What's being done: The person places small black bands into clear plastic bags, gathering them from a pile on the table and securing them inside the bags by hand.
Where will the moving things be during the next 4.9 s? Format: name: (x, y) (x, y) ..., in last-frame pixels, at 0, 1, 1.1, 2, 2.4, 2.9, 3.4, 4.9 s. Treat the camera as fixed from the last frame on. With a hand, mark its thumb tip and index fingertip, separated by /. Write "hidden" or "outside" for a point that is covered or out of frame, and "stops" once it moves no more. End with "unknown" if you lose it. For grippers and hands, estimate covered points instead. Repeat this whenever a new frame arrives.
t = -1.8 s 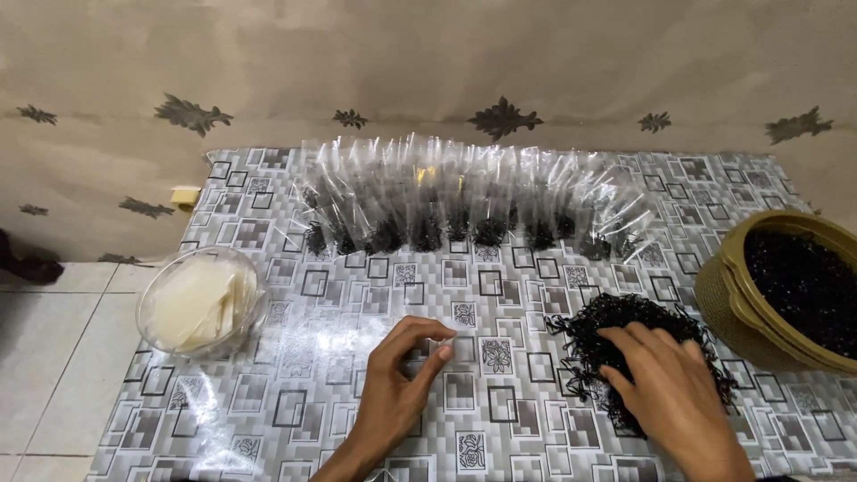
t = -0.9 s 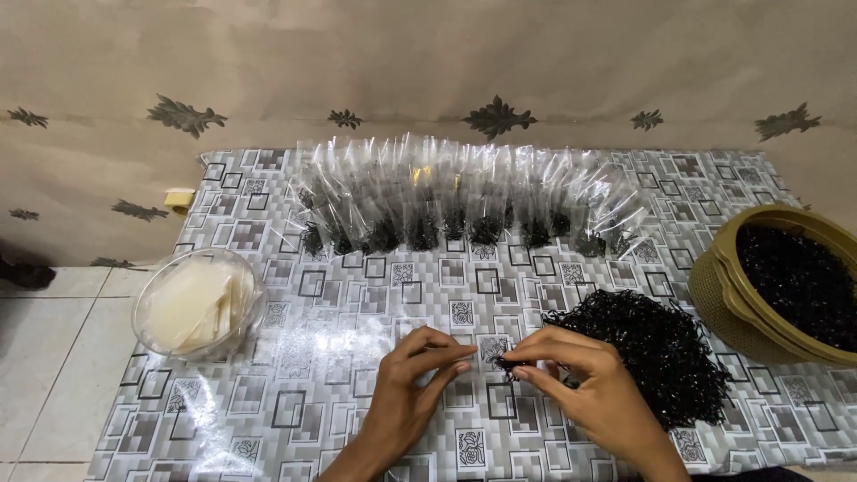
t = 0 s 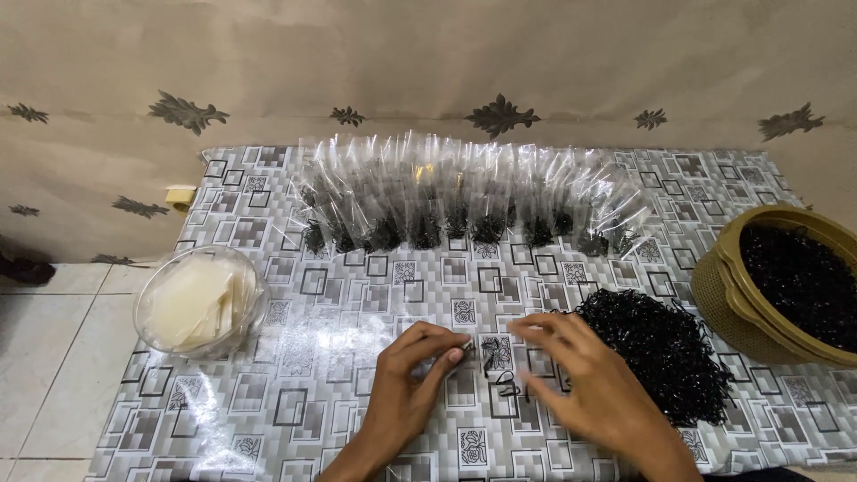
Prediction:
small clear plastic bag: (455, 349) (457, 350) (458, 351) (472, 357) (461, 348) (467, 357) (478, 358) (487, 361)
pinch of small black bands: (465, 348) (463, 347) (465, 348) (477, 357) (467, 350) (476, 357) (485, 361) (473, 361)
left hand: (457, 355)/(468, 338) (459, 355)/(468, 334) (461, 358)/(471, 337) (467, 367)/(480, 342) (455, 353)/(465, 340) (464, 361)/(475, 348) (469, 363)/(485, 347) (473, 374)/(483, 358)
right hand: (521, 379)/(511, 326) (506, 377)/(496, 359) (517, 362)/(504, 344) (512, 374)/(504, 360) (498, 375)/(492, 339) (509, 365)/(505, 350) (492, 382)/(491, 366) (523, 354)/(498, 379)

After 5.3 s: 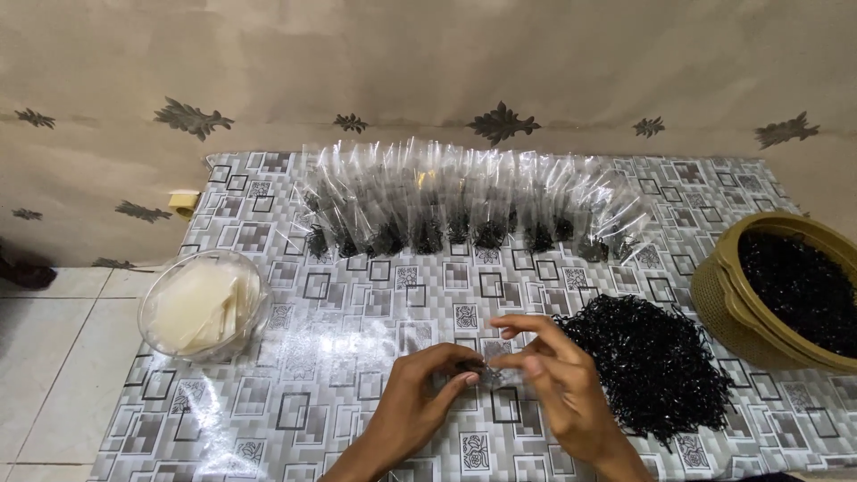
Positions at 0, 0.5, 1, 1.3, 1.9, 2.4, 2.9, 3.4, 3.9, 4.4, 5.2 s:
small clear plastic bag: (485, 368) (487, 349) (587, 249) (568, 236) stops
small clear plastic bag: hidden hidden hidden hidden hidden hidden (206, 299) (391, 345) (468, 362) (473, 365) (469, 359)
pinch of small black bands: (473, 367) (479, 349) (577, 253) (563, 253) hidden hidden hidden hidden hidden hidden hidden
left hand: (478, 378)/(484, 359) (474, 374)/(475, 341) (475, 371)/(474, 345) (473, 369)/(473, 348) (477, 373)/(477, 351) (274, 303)/(256, 272) (214, 309)/(202, 294) (356, 368)/(386, 332) (453, 363)/(458, 363) (458, 368)/(447, 352) (451, 359)/(456, 366)
right hand: (526, 361)/(489, 369) (507, 357)/(527, 326) (597, 250)/(611, 236) (586, 256)/(596, 243) (561, 271)/(558, 259) (617, 340)/(628, 319) (621, 357)/(613, 319) (511, 366)/(504, 292) (493, 372)/(480, 355) (494, 357)/(506, 375) (451, 392)/(506, 310)

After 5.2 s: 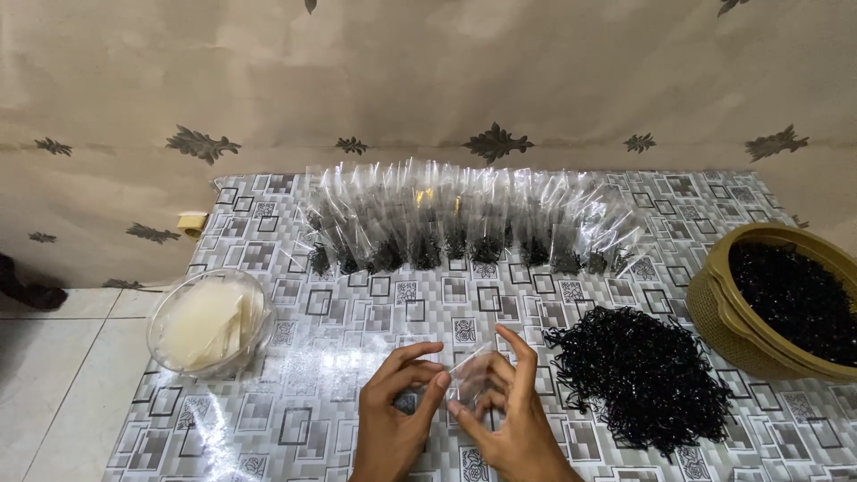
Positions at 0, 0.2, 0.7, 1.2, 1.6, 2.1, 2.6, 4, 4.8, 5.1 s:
small clear plastic bag: (466, 375) (462, 385) (489, 412) (489, 415) (497, 440) (496, 429) (492, 425) (446, 373) (469, 399) (478, 401)
left hand: (448, 374)/(453, 381) (453, 382)/(457, 385) (474, 426)/(475, 372) (484, 440)/(484, 387) (488, 463)/(506, 407) (484, 440)/(500, 405) (490, 436)/(498, 405) (454, 385)/(456, 360) (475, 414)/(480, 391) (475, 411)/(479, 387)
right hand: (448, 408)/(502, 325) (470, 390)/(483, 336) (484, 408)/(489, 426) (483, 419)/(479, 409) (478, 435)/(470, 437) (473, 436)/(462, 426) (475, 427)/(457, 395) (604, 368)/(599, 341) (513, 404)/(485, 384) (511, 408)/(502, 386)

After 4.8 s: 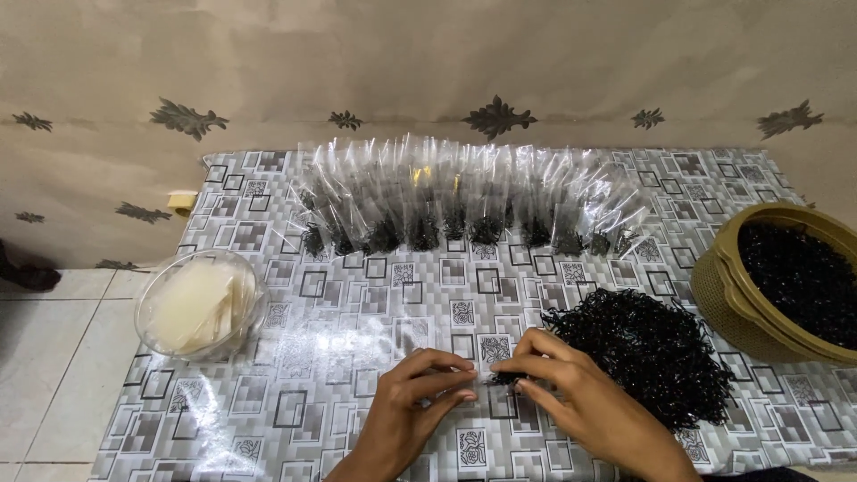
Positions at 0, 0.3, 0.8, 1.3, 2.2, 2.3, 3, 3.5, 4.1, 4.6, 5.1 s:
small clear plastic bag: (469, 383) (478, 385) (460, 378) (460, 377) (473, 379) (473, 372) (468, 366) (476, 365) stops
pinch of small black bands: (505, 379) (496, 379) (473, 375) (473, 377) (475, 378) (475, 373) (461, 367) (474, 362) stops
pinch of small black bands: hidden hidden hidden (552, 354) (492, 371) (482, 372) hidden hidden hidden hidden hidden
left hand: (474, 398)/(480, 376) (474, 395)/(479, 371) (465, 385)/(471, 358) (467, 387)/(471, 366) (466, 387)/(475, 365) (463, 383)/(472, 361) (472, 393)/(470, 345) (459, 377)/(466, 348) (457, 370)/(467, 345) (460, 373)/(474, 357) (451, 368)/(467, 348)
right hand: (513, 389)/(485, 369) (511, 392)/(502, 370) (559, 370)/(553, 321) (560, 368)/(549, 349) (501, 387)/(501, 360) (520, 371)/(513, 355) (509, 365)/(481, 349) (524, 352)/(489, 343) (532, 358)/(493, 365) (507, 374)/(470, 372) (514, 363)/(483, 359)

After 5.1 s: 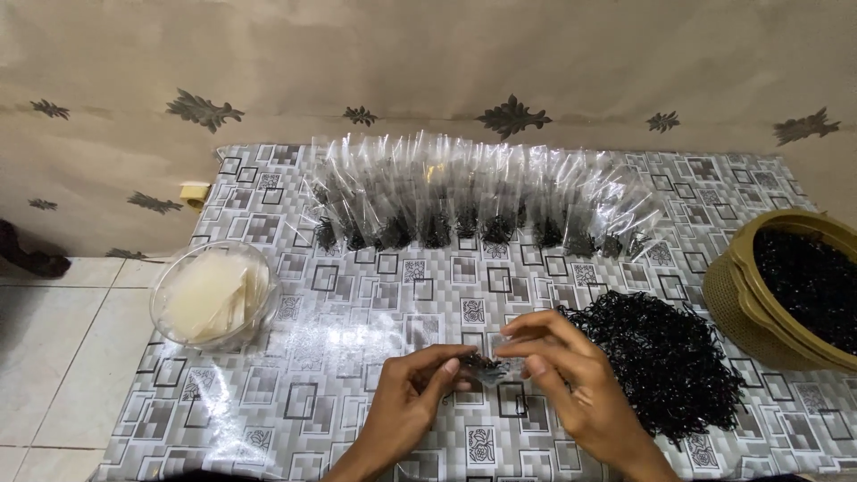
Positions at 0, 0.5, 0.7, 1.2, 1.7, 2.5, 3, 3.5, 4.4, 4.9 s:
small clear plastic bag: (489, 367) (486, 366) (485, 367) (497, 338) (497, 222) (477, 222) stops
small clear plastic bag: hidden hidden hidden hidden hidden hidden hidden hidden (300, 321) (484, 362)
pinch of small black bands: (482, 364) (481, 370) (479, 372) (485, 341) (490, 233) hidden hidden hidden hidden hidden
left hand: (460, 364)/(476, 345) (459, 364)/(476, 347) (457, 360)/(475, 346) (447, 352)/(459, 323) (456, 357)/(459, 326) (459, 365)/(466, 338) (422, 377)/(441, 344) (241, 312)/(228, 282) (325, 298)/(325, 289) (468, 367)/(467, 331)
right hand: (526, 360)/(493, 356) (500, 375)/(498, 373) (503, 376)/(499, 365) (517, 327)/(532, 306) (503, 214)/(509, 197) (478, 272)/(476, 249) (491, 298)/(480, 274) (450, 447)/(440, 425) (608, 360)/(553, 330) (496, 370)/(502, 330)

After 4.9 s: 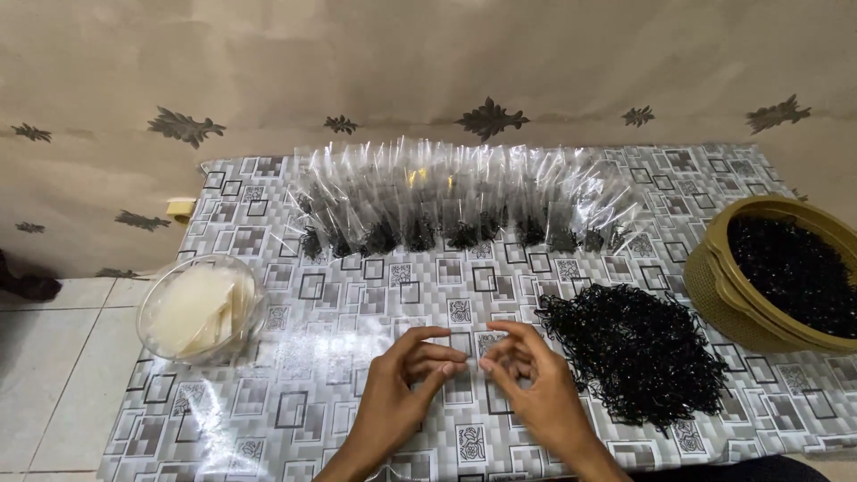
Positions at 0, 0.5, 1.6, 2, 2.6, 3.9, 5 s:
small clear plastic bag: (471, 361) (455, 393) (469, 372) (464, 365) (469, 379) (453, 369) (425, 335)
left hand: (455, 368)/(453, 332) (469, 400)/(467, 374) (450, 362)/(435, 308) (460, 385)/(458, 336) (464, 388)/(466, 339) (454, 369)/(464, 348) (431, 342)/(437, 328)
right hand: (485, 370)/(489, 330) (451, 406)/(450, 366) (486, 374)/(491, 374) (485, 391)/(447, 374) (464, 419)/(442, 365) (470, 395)/(452, 375) outside

